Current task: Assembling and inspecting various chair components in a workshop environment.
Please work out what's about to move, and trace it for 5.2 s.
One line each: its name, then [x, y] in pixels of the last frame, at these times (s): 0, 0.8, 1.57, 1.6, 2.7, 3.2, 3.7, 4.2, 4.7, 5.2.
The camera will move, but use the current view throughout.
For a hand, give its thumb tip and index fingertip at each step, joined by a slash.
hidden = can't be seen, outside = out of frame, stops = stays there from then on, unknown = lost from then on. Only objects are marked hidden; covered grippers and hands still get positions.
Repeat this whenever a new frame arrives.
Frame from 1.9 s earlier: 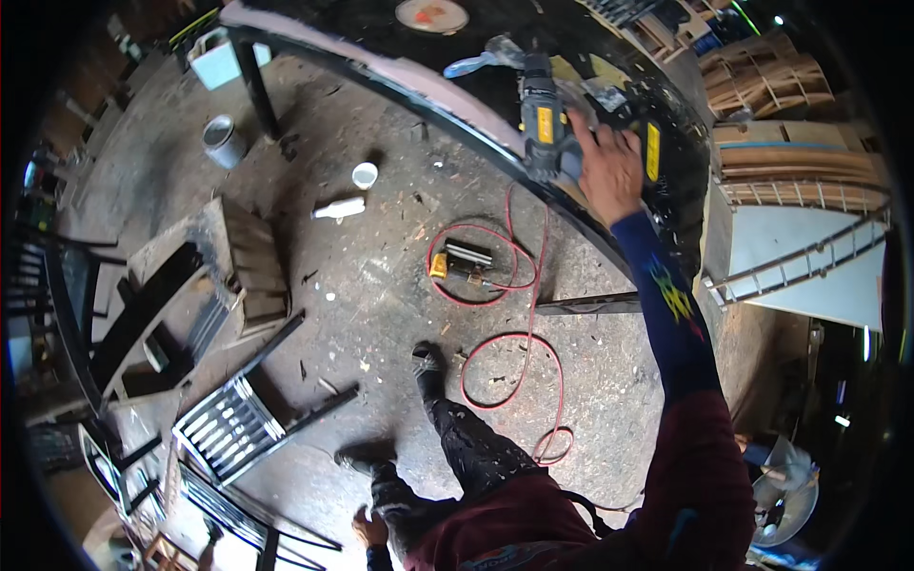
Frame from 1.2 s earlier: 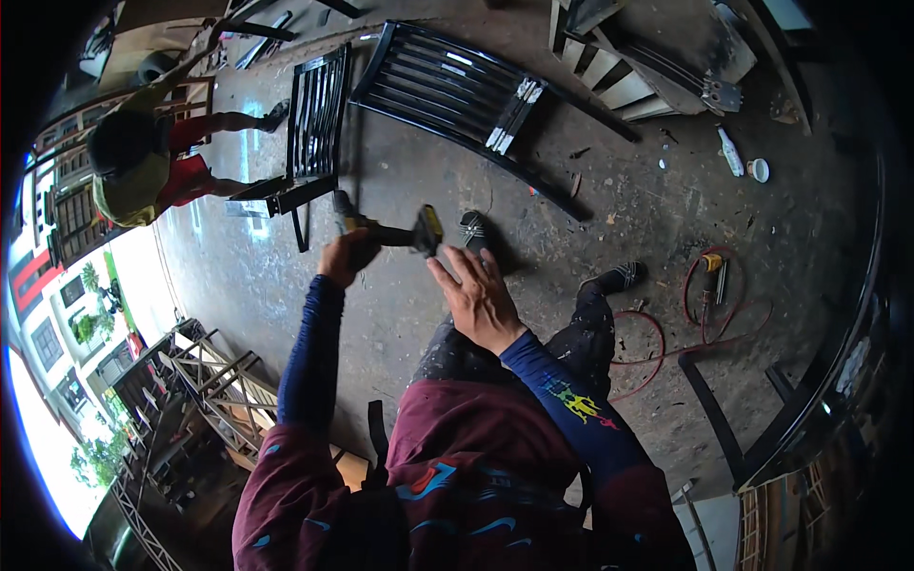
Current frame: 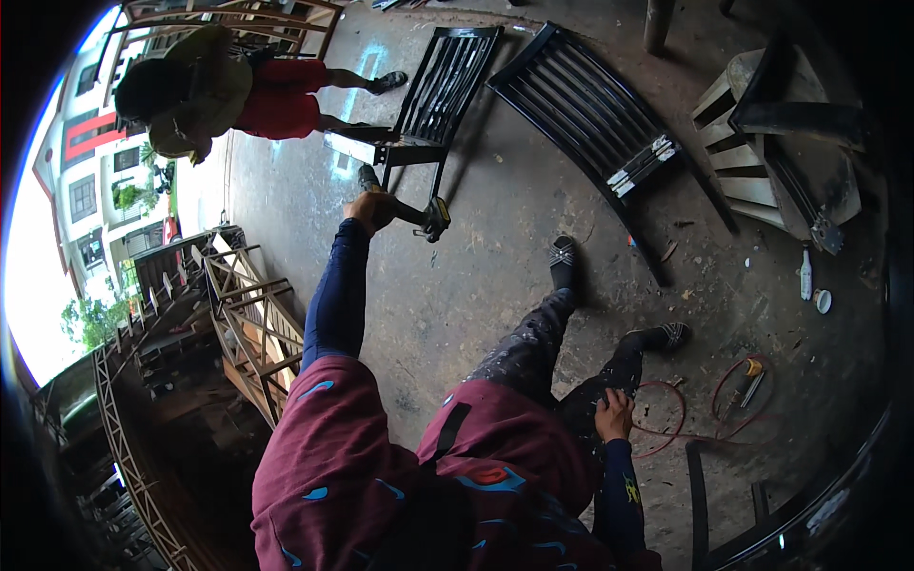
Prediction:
gray and yellow cordless drill: [396, 204] [364, 178] [365, 177] [403, 182] [726, 402] [711, 409] [718, 400] stops
large black chair frame section: [856, 181] [856, 181] [856, 181] [856, 181] [856, 181] [856, 181] [856, 181] [856, 181] [826, 192] [734, 310]
small black chair frame section: hidden hidden hidden hidden hidden hidden hidden hidden [782, 122] [738, 199]
left hand: [389, 195]/[385, 197] [357, 167]/[351, 171] [355, 170]/[349, 167] [385, 180]/[378, 174] [576, 383]/[578, 367] [604, 384]/[605, 373] [604, 350]/[605, 347] [686, 189]/[687, 178] [596, 241]/[599, 233] [681, 146]/[692, 139]
right hand: [601, 402]/[609, 391] [603, 403]/[610, 392] [615, 388]/[626, 377] [612, 377]/[621, 367] [709, 386]/[711, 394] [694, 389]/[693, 399] [702, 399]/[710, 411] [863, 322]/[886, 316] unknown

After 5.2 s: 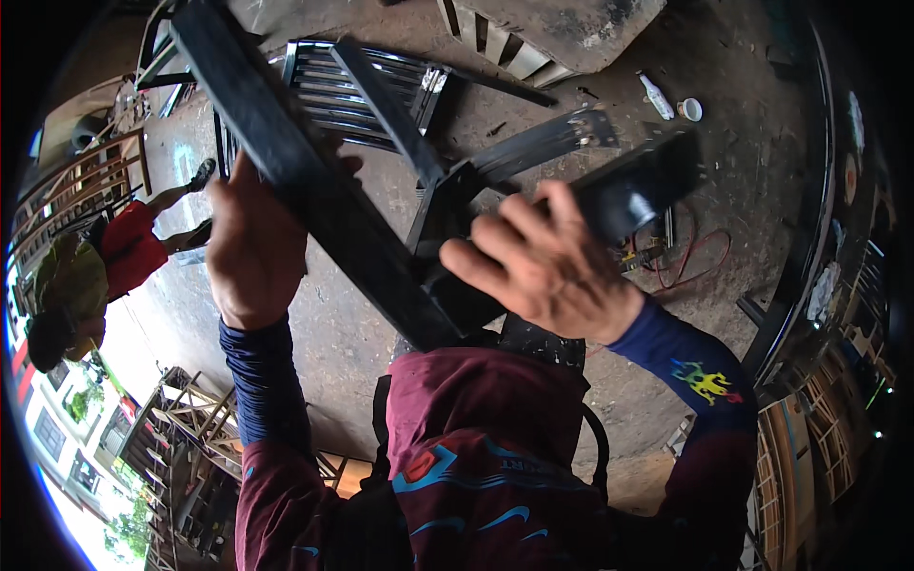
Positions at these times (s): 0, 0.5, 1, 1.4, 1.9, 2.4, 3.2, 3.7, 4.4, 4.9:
large black chair frame section: [486, 200] [460, 261] [440, 267] [462, 227] [504, 147] [522, 186] [502, 199] [500, 205] [609, 122] [604, 4]
small black chair frame section: [386, 114] [387, 232] [331, 268] [306, 207] [303, 163] [333, 201] [311, 224] [316, 229] outside [663, 21]
left hand: [226, 180]/[289, 123] [370, 323]/[348, 305] [439, 356]/[426, 336] [427, 346]/[426, 321] [311, 149]/[308, 138] [343, 203]/[343, 198] [330, 231]/[330, 226] [335, 238]/[333, 234] outside [691, 6]/[699, 14]
right hand: [486, 257]/[465, 242] [454, 313]/[429, 307] [449, 268]/[465, 263] [470, 187]/[476, 156] [505, 137]/[504, 72] [542, 168]/[538, 126] [532, 182]/[526, 137] [528, 188]/[519, 155] [635, 182]/[622, 162] [501, 0]/outside

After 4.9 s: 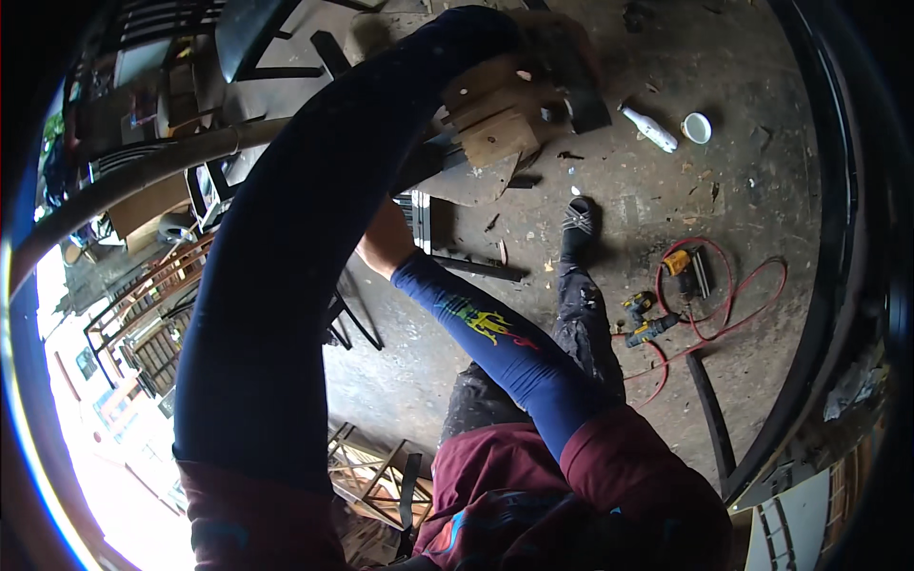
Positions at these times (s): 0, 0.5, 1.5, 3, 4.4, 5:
gray and yellow cordless drill: [646, 323] [646, 323] [668, 335] [519, 230] [473, 159] [493, 141]
large black chair frame section: [428, 160] [385, 161] hidden [524, 196] [457, 147] [521, 98]
small black chair frame section: [550, 86] [560, 77] hidden [359, 168] [342, 128] [381, 64]
left hand: [561, 44]/[589, 40] [136, 153]/[117, 122] [277, 148]/[263, 137] [420, 236]/[394, 220] [319, 196]/[311, 173] [356, 142]/[335, 110]
right hand: [349, 218]/[353, 185] [342, 203]/[351, 167] [645, 339]/[643, 330] [474, 242]/[480, 237] [401, 208]/[414, 205] [412, 183]/[419, 183]

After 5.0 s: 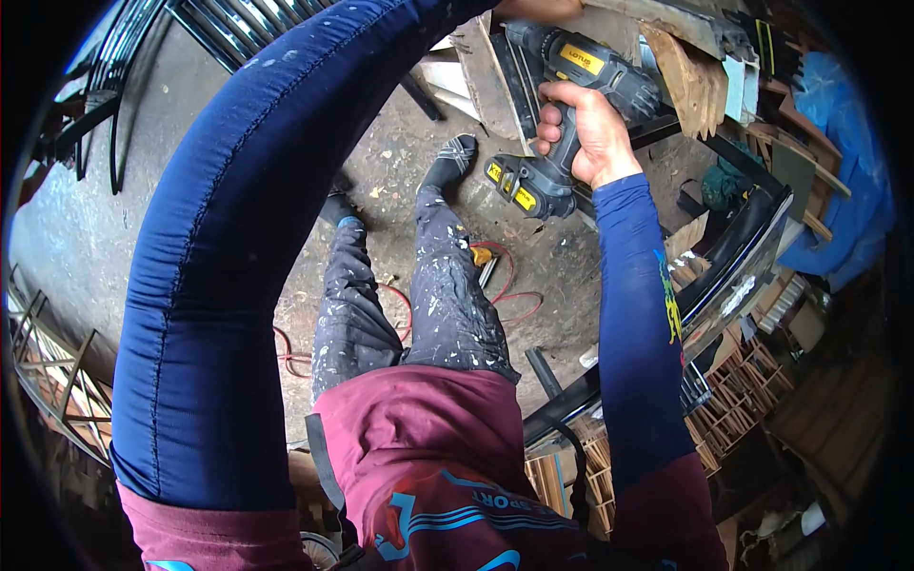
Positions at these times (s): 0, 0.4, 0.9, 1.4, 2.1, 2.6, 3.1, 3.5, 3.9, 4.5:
gray and yellow cordless drill: [567, 117] [574, 120] [560, 114] [579, 121] stops
large black chair frame section: [650, 157] [587, 201] [584, 197] [583, 204] [582, 207] [586, 206] [652, 236] [647, 235] [665, 256] [659, 257]
small black chair frame section: [650, 29] [662, 41] [663, 39] [682, 69] [677, 67] [677, 63] [670, 63] [668, 59] [668, 64] [666, 78]
left hand: [573, 7]/outside [576, 15]/outside [551, 3]/outside [545, 9]/[537, 1] [559, 18]/[584, 21] [547, 21]/[542, 13] [549, 10]/outside [532, 3]/outside [576, 27]/[602, 22] [570, 36]/[614, 11]
right hand: [545, 86]/[549, 94] [549, 88]/[553, 96] [542, 92]/[531, 89] [558, 78]/[561, 87] [546, 71]/[552, 85] [558, 90]/[554, 95] [565, 92]/[556, 89] [563, 92]/[552, 90] [558, 80]/[559, 86] [559, 80]/[563, 86]

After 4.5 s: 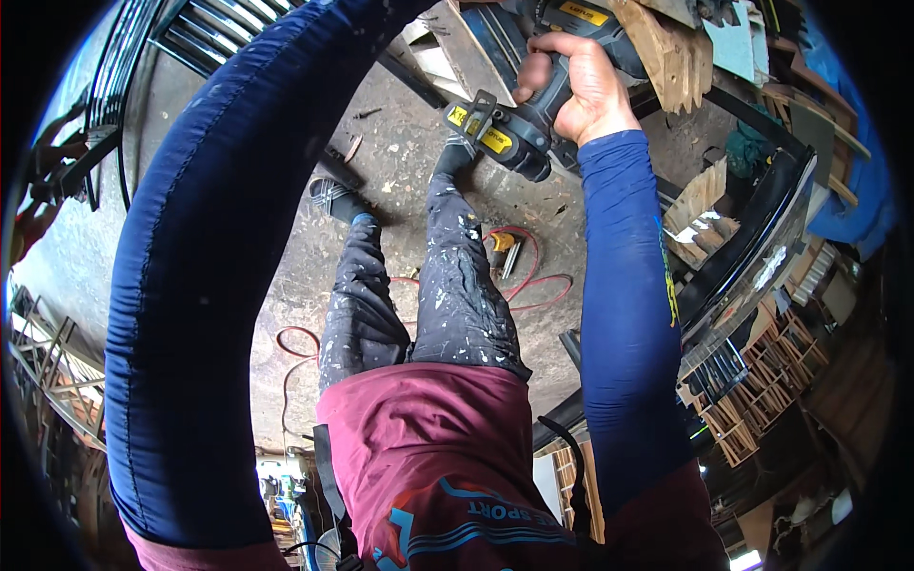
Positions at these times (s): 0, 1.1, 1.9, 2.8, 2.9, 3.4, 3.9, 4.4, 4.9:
gray and yellow cordless drill: [554, 79] [571, 143] [570, 314] [583, 28] [600, 36] stops
large black chair frame section: [678, 228] [641, 166] [568, 133] [569, 122] [577, 117] [554, 139] [671, 283] [617, 296] [597, 293]
small black chair frame section: [657, 26] outside outside outside outside outside outside [319, 11] [324, 21]
right hand: [533, 42]/[539, 48] [541, 140]/[536, 151] [564, 317]/[564, 293] [597, 48]/[584, 14] [612, 145]/[607, 119] [496, 106]/[519, 56] [648, 284]/[637, 243] [597, 299]/[588, 264] [569, 300]/[563, 264]

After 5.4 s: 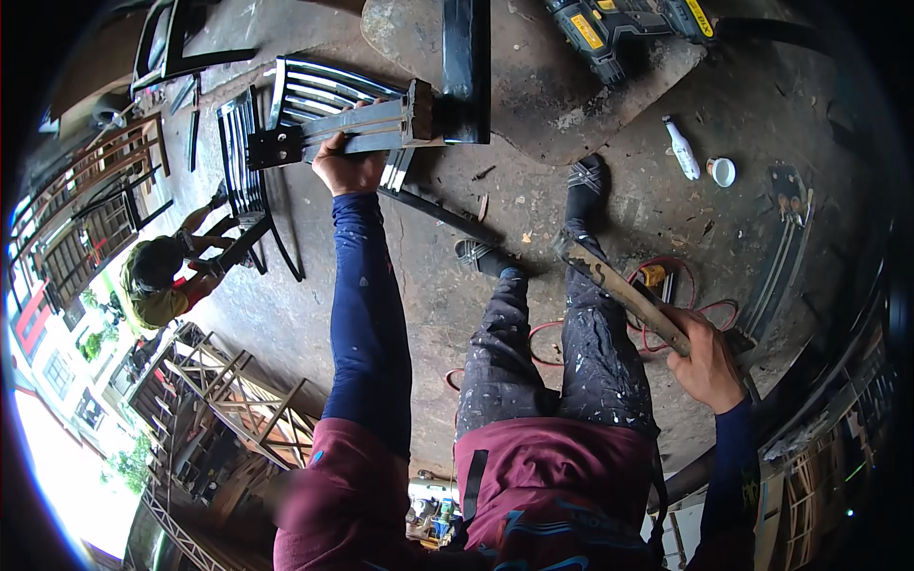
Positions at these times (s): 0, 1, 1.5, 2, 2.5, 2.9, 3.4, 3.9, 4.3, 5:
large black chair frame section: [707, 340] [703, 341] [698, 345] [692, 341] [683, 338] [683, 314] [720, 221] [702, 163] [691, 173] [669, 169]
small black chair frame section: [383, 124] [381, 126] [376, 125] [318, 113] [341, 119] [365, 124] [353, 110] [351, 109] [365, 107] [370, 129]
left hand: [337, 134]/[350, 105] [333, 136]/[348, 106] [326, 135]/[337, 102] [291, 114]/[294, 75] [354, 109]/[336, 65] [395, 121]/[380, 74] [387, 110]/[389, 96] [387, 107]/[400, 103] [385, 106]/[409, 99] [378, 136]/[400, 114]
right hand: [675, 350]/[668, 308] [669, 349]/[664, 308] [663, 352]/[659, 311] [659, 350]/[658, 309] [649, 344]/[646, 306] [631, 302]/[636, 250] [658, 190]/[652, 134] [632, 137]/[613, 95] [622, 137]/[603, 94] [604, 135]/[584, 95]

